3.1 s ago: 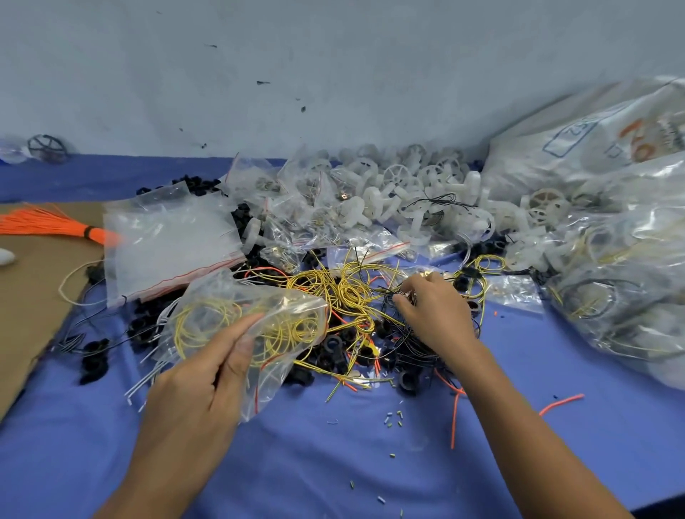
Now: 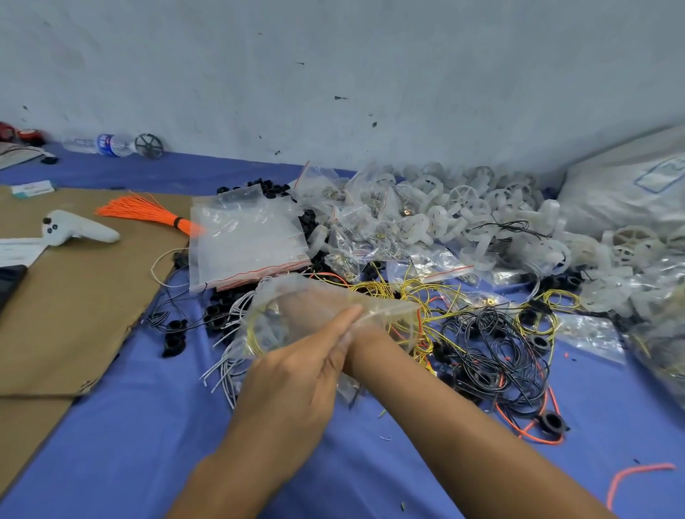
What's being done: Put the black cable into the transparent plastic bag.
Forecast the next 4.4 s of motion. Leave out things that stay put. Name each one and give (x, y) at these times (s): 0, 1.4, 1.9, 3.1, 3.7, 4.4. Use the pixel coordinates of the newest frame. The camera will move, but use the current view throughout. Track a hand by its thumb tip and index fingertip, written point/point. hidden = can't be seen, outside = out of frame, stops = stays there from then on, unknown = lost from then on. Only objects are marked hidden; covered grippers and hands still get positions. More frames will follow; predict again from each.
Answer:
transparent zip bag with red seal: (316, 321) (226, 215) (275, 243) (308, 310) (303, 302) (338, 326)
short black cable: hidden (218, 260) (257, 286) hidden hidden hidden
coiled yellow cable: (257, 330) (188, 290) (237, 311) (248, 336) (257, 322) (264, 322)
coiled white cable: hidden (260, 292) (380, 230) hidden hidden hidden
left hand: (346, 338)/(363, 299) (148, 106)/(180, 105) (211, 171)/(233, 164) (378, 318)/(388, 282) (345, 302)/(353, 268) (352, 292)/(356, 278)
right hand: (352, 368)/(353, 360) (282, 302)/(268, 290) (385, 233)/(389, 207) unknown

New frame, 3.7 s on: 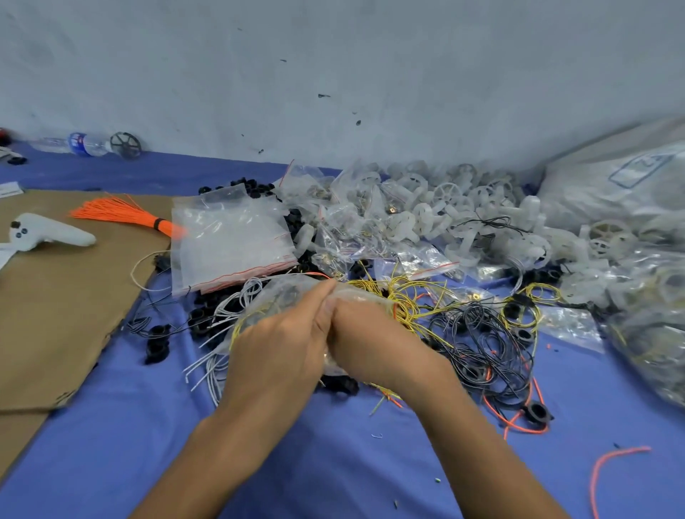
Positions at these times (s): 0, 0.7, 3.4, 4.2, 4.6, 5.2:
transparent zip bag with red seal: (291, 303) (327, 326) hidden hidden hidden (354, 343)
coiled yellow cable: (244, 324) (251, 325) hidden hidden hidden (282, 340)
white plastic spoked wheel: (492, 242) (492, 242) hidden hidden hidden (540, 235)
white plastic spoked wheel: (529, 249) (529, 249) hidden hidden hidden (572, 252)
right hand: (336, 327)/(325, 330) (451, 392)/(453, 398) unknown

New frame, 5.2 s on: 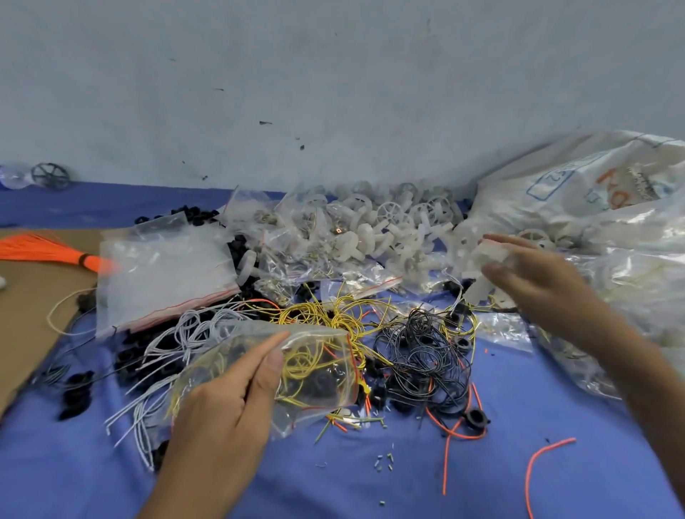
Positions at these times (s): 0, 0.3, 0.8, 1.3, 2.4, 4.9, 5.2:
transparent zip bag with red seal: (273, 375) (265, 378) (218, 383) (218, 388) (229, 394) hidden (236, 344)
coiled yellow cable: (193, 380) (188, 383) (169, 395) (149, 406) (157, 421) hidden hidden
white plastic spoked wheel: (467, 248) (375, 390) (262, 366) (205, 386) (192, 378) hidden hidden
white plastic spoked wheel: (495, 262) (458, 394) (312, 390) (294, 405) (240, 404) hidden hidden
left hand: (277, 363)/(293, 328) (284, 356)/(297, 322) (290, 382)/(294, 325) (275, 397)/(292, 350) (296, 417)/(313, 380) unknown
right hand: (481, 268)/(468, 262) (456, 383)/(408, 372) (298, 386)/(283, 389) (277, 389)/(277, 427) (277, 444)/(266, 436) unknown

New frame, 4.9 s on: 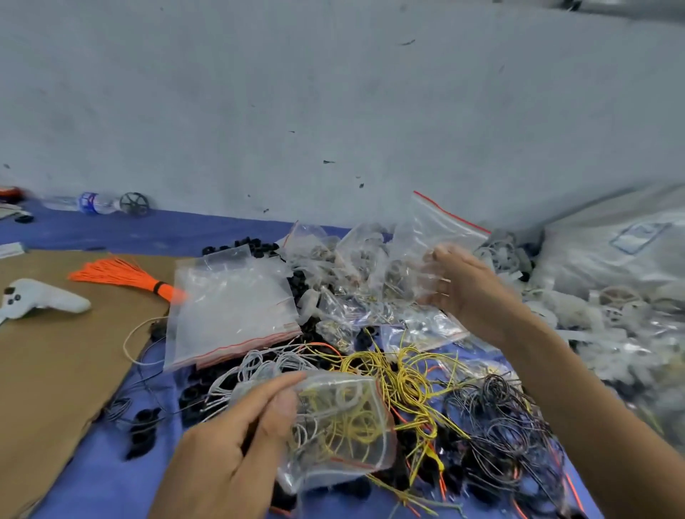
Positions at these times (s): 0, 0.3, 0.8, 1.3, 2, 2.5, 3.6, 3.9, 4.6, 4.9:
transparent zip bag with red seal: hidden (328, 416) (336, 423) (296, 436) (394, 514) (392, 509) outside outside outside outside
small zip bag of metal parts: hidden (484, 283) (382, 364) (290, 438) outside outside outside outside outside outside

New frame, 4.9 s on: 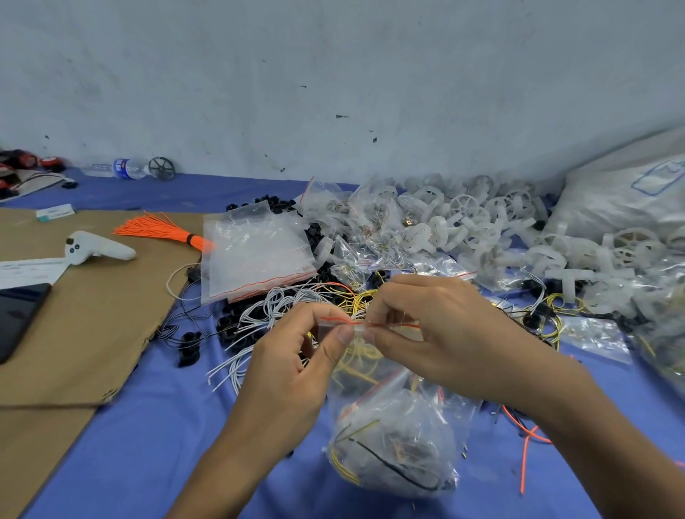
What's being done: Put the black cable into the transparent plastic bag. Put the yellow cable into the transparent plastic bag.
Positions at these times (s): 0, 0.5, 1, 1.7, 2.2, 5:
coiled yellow cable: (344, 458) (344, 459) (347, 459) (348, 471) (349, 479) hidden
left hand: (352, 325)/(354, 323) (363, 338)/(361, 337) (368, 335)/(365, 338) (381, 339)/(381, 340) (403, 341)/(400, 339) (251, 305)/(263, 301)
right hand: (363, 331)/(371, 330) (378, 338)/(383, 334) (398, 341)/(406, 338) (415, 339)/(422, 340) (418, 340)/(425, 339) (499, 355)/(508, 351)

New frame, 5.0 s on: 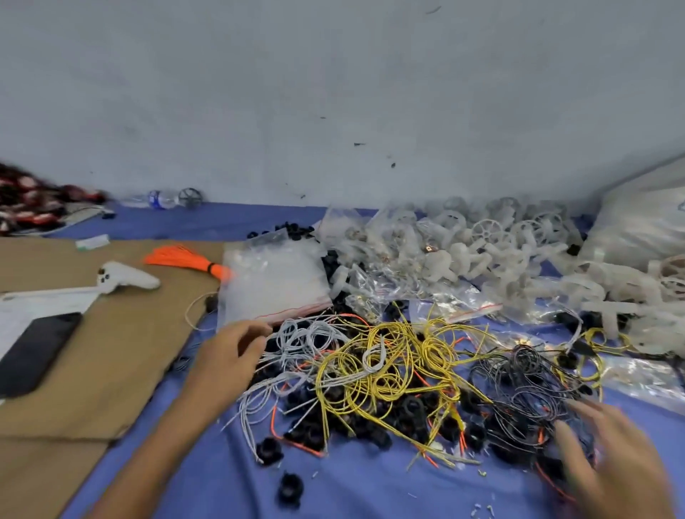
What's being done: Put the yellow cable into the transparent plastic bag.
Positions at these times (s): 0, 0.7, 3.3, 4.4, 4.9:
transparent zip bag with red seal: (275, 281) (277, 276) (298, 328) (313, 343) (330, 351)
coiled yellow cable: hidden hidden hidden (439, 334) (371, 361)
left hand: (262, 340)/(273, 336) (282, 281)/(285, 286) (256, 354)/(280, 317) (289, 303)/(300, 296) (350, 351)/(361, 322)
right hand: (527, 406)/(539, 398) (410, 441)/(417, 449) (311, 464)/(275, 471) (445, 338)/(443, 336) (341, 388)/(330, 373)

